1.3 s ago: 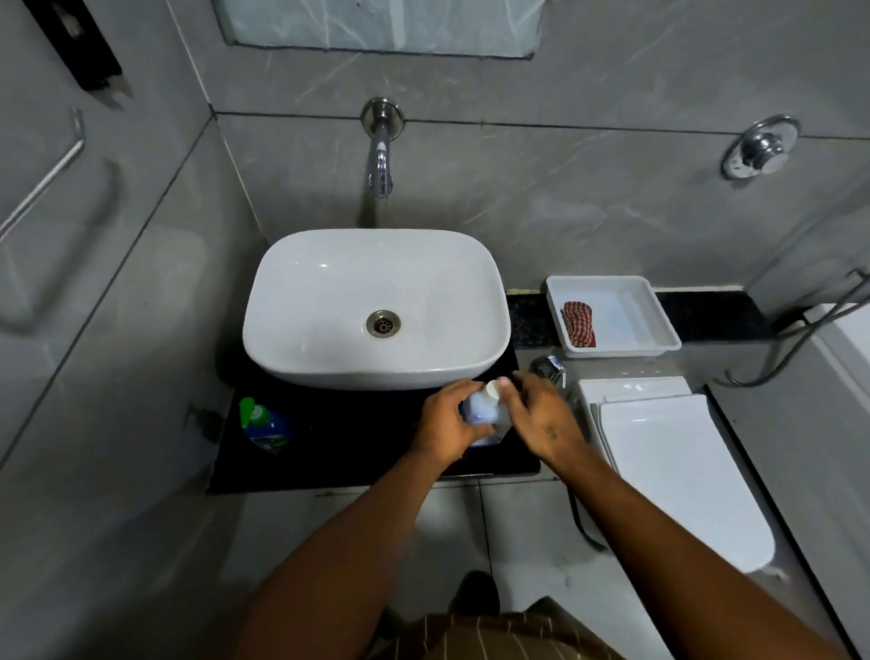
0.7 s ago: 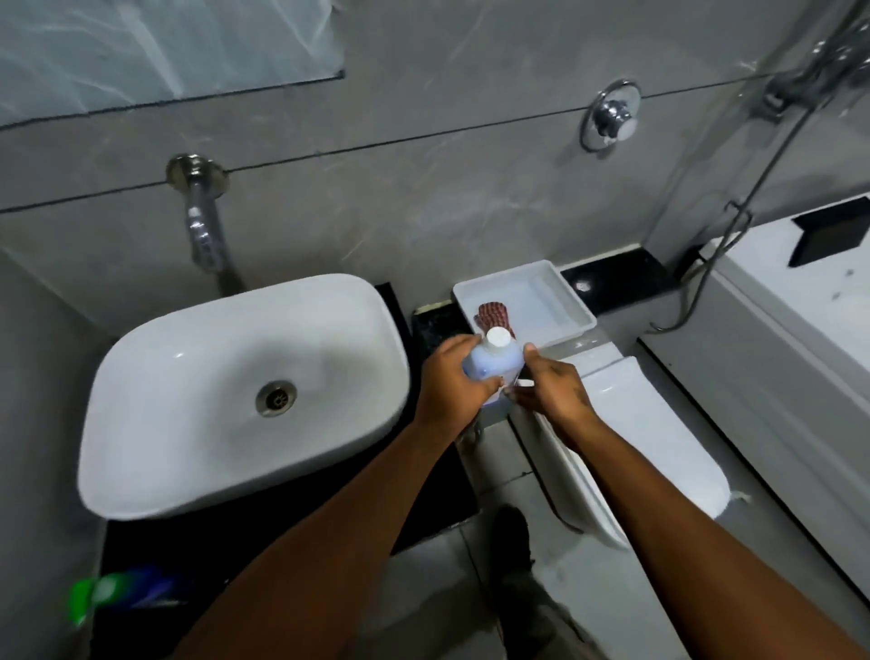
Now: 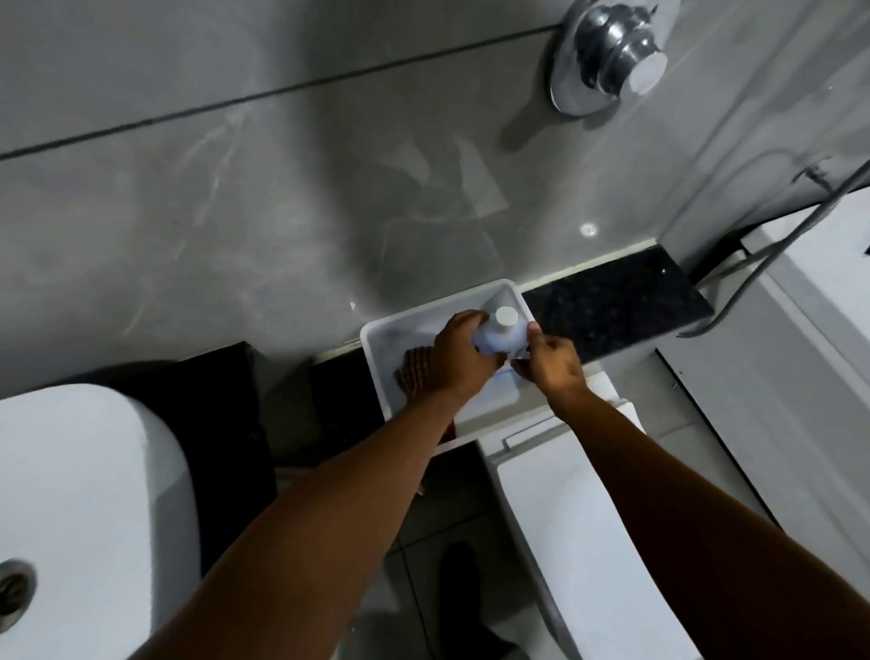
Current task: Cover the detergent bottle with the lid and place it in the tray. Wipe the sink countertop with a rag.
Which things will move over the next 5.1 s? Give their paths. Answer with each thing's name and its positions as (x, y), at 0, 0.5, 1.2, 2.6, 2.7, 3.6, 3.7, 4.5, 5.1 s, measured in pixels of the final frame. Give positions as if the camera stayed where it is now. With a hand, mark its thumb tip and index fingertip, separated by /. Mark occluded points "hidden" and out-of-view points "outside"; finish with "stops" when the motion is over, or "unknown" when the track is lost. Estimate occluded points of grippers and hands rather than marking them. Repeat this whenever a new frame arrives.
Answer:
red and white checked rag: (419, 374) (419, 374) (421, 378) outside outside outside outside outside outside
left hand: (505, 355)/(485, 320) (482, 377)/(457, 334) (398, 415)/(376, 381) outside outside outside outside outside outside
right hand: (529, 321)/(517, 354) (525, 368)/(528, 370) (409, 407)/(414, 357) outside outside outside outside outside outside

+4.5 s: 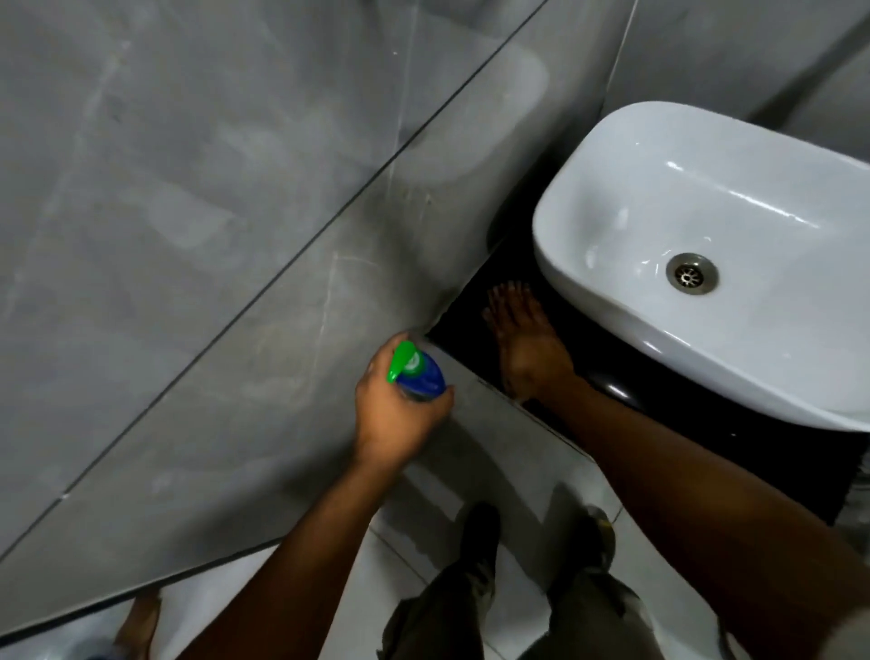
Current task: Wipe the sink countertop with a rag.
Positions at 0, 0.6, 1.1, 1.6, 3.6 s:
red and white checked rag: (508, 310) (502, 356) (594, 385) (621, 410) outside
blue soap bottle with green pump: (420, 374) (443, 334) (497, 294) (497, 314) (497, 314)
left hand: (452, 390)/(414, 338) (477, 353)/(438, 310) (535, 320)/(500, 277) (533, 348)/(473, 288) (812, 518)/(817, 456)
right hand: (504, 373)/(493, 306) (514, 398)/(493, 353) (591, 418)/(588, 371) (611, 441)/(617, 397) outside

